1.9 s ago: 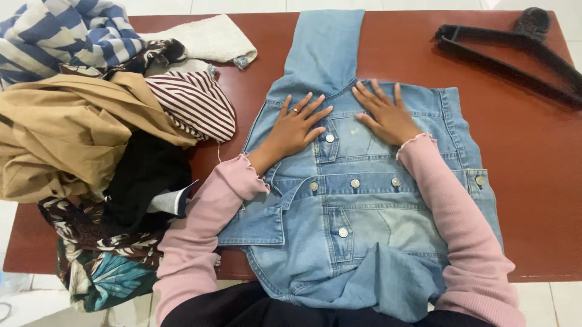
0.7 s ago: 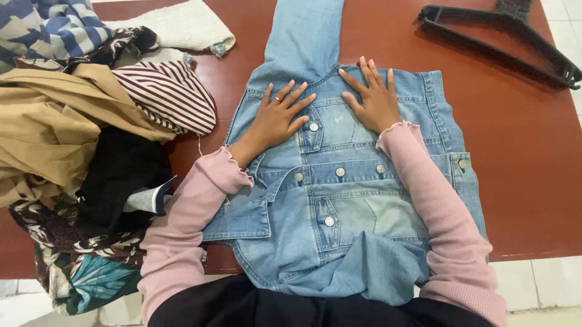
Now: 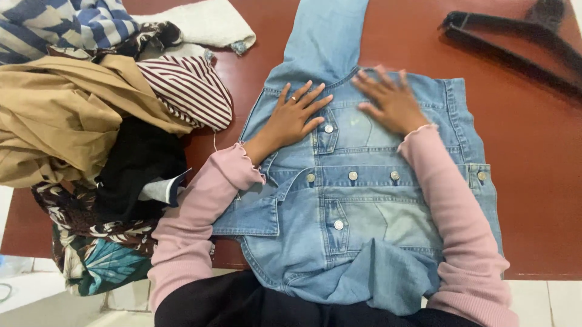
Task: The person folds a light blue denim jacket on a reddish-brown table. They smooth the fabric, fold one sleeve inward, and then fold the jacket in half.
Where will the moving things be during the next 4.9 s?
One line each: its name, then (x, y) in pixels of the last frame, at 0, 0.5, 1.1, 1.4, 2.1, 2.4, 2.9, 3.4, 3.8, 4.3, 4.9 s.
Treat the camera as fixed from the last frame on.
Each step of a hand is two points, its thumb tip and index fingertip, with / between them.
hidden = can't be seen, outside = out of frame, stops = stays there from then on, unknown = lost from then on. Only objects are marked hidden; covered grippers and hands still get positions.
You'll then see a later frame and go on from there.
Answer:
left hand: (323, 121)/(330, 97) (321, 119)/(329, 96) (321, 120)/(329, 98) (322, 120)/(331, 98) (324, 123)/(328, 95) (324, 123)/(329, 96) (313, 121)/(312, 87) (280, 85)/(271, 54) (262, 67)/(261, 48) (331, 139)/(315, 101) (300, 102)/(278, 64)
right hand: (357, 109)/(353, 80) (362, 102)/(357, 74) (392, 93)/(397, 64) (383, 97)/(387, 64) (364, 109)/(365, 79) (386, 96)/(397, 66) (358, 110)/(357, 82) (354, 113)/(349, 86) (359, 100)/(366, 71) (353, 111)/(349, 80) (360, 106)/(366, 69)

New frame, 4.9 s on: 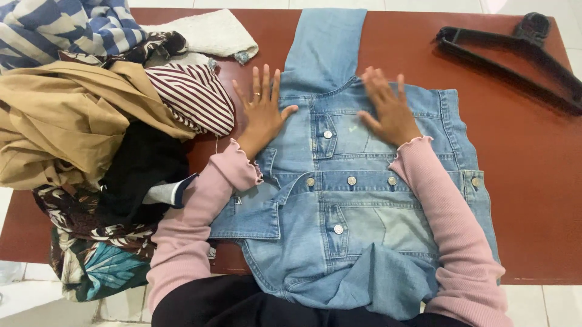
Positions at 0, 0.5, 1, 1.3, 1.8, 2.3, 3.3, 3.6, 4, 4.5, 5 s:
left hand: (298, 109)/(277, 73) (319, 131)/(321, 98) (319, 127)/(320, 95) (319, 126)/(320, 94) (318, 126)/(320, 95) (319, 127)/(321, 96) (271, 134)/(263, 97) (328, 208)/(335, 161) (311, 164)/(307, 134) (308, 165)/(314, 134) (305, 158)/(314, 135)
right hand: (357, 113)/(362, 78) (355, 111)/(363, 81) (348, 127)/(333, 107) (355, 114)/(355, 85) (334, 140)/(324, 113) (367, 104)/(371, 77) (400, 139)/(405, 110) (337, 212)/(333, 172) (402, 154)/(396, 129) (370, 166)/(362, 142) (386, 155)/(381, 133)

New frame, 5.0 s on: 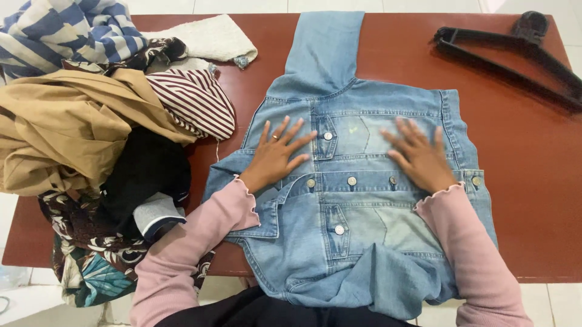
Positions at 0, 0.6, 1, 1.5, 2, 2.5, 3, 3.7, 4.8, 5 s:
left hand: (307, 158)/(315, 135) (303, 153)/(308, 128) (302, 153)/(308, 128) (302, 154)/(308, 129) (302, 154)/(307, 129) (303, 153)/(308, 129) (302, 154)/(308, 129) (293, 144)/(291, 117) (288, 134)/(300, 123) (297, 149)/(303, 124)
right hand: (388, 154)/(382, 132) (373, 160)/(366, 135) (390, 147)/(389, 124) (340, 173)/(335, 141) (346, 136)/(339, 114) (365, 129)/(365, 101) (390, 112)/(392, 88) (367, 121)/(364, 98) (369, 130)/(359, 106) (325, 162)/(313, 138)

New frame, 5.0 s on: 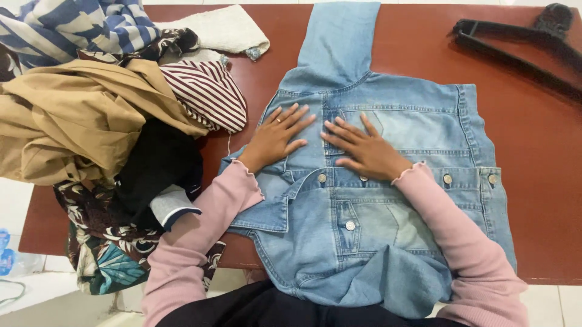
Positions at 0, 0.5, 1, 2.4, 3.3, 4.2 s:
left hand: (308, 144)/(314, 120) (304, 136)/(301, 106) (308, 147)/(317, 129) stops
right hand: (337, 158)/(325, 134) (411, 104)/(415, 78) (337, 149)/(326, 128) (423, 103)/(424, 78) (372, 110)/(366, 86) (385, 101)/(397, 72)

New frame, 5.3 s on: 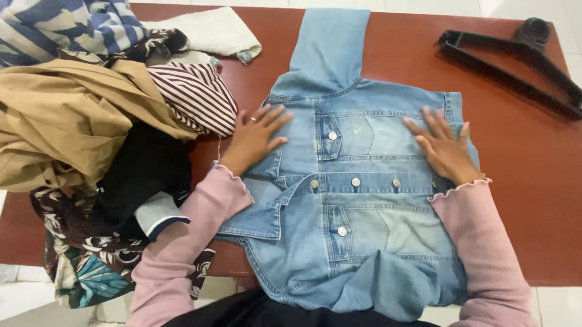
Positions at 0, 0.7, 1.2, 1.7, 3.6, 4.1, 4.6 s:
light blue denim jacket: (356, 182) (357, 180) (360, 183) (352, 192) stops
left hand: (287, 142)/(292, 115) (319, 25)/(308, 11) (361, 132)/(379, 115) (323, 147)/(334, 130) (324, 151)/(328, 150) (288, 151)/(316, 116) (295, 127)/(304, 124)
right hand: (416, 140)/(408, 122) (416, 137)/(422, 110) (413, 138)/(416, 112) (447, 121)/(434, 112) unknown

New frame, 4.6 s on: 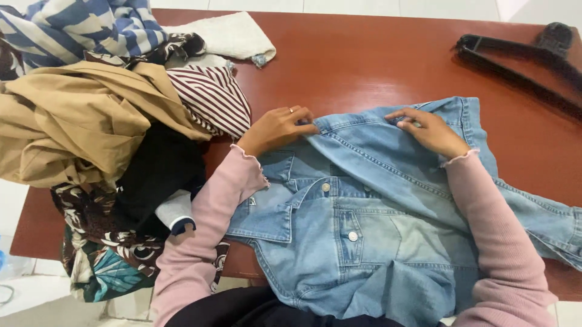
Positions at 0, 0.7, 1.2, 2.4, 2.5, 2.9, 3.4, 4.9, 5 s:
left hand: (306, 134)/(315, 131) (298, 118)/(307, 120) (291, 119)/(306, 118) (421, 171)/(440, 150) (422, 172)/(440, 150) (412, 166)/(441, 155) (384, 123)/(413, 117) (419, 168)/(430, 144) (410, 151)/(421, 128)
right hand: (401, 126)/(389, 117) (394, 114)/(391, 89) (410, 141)/(404, 111) (465, 167)/(464, 147) (472, 167)/(470, 150) (501, 168)/(506, 163) (524, 178)/(532, 180) (413, 176)/(433, 138) (412, 177)/(427, 140)

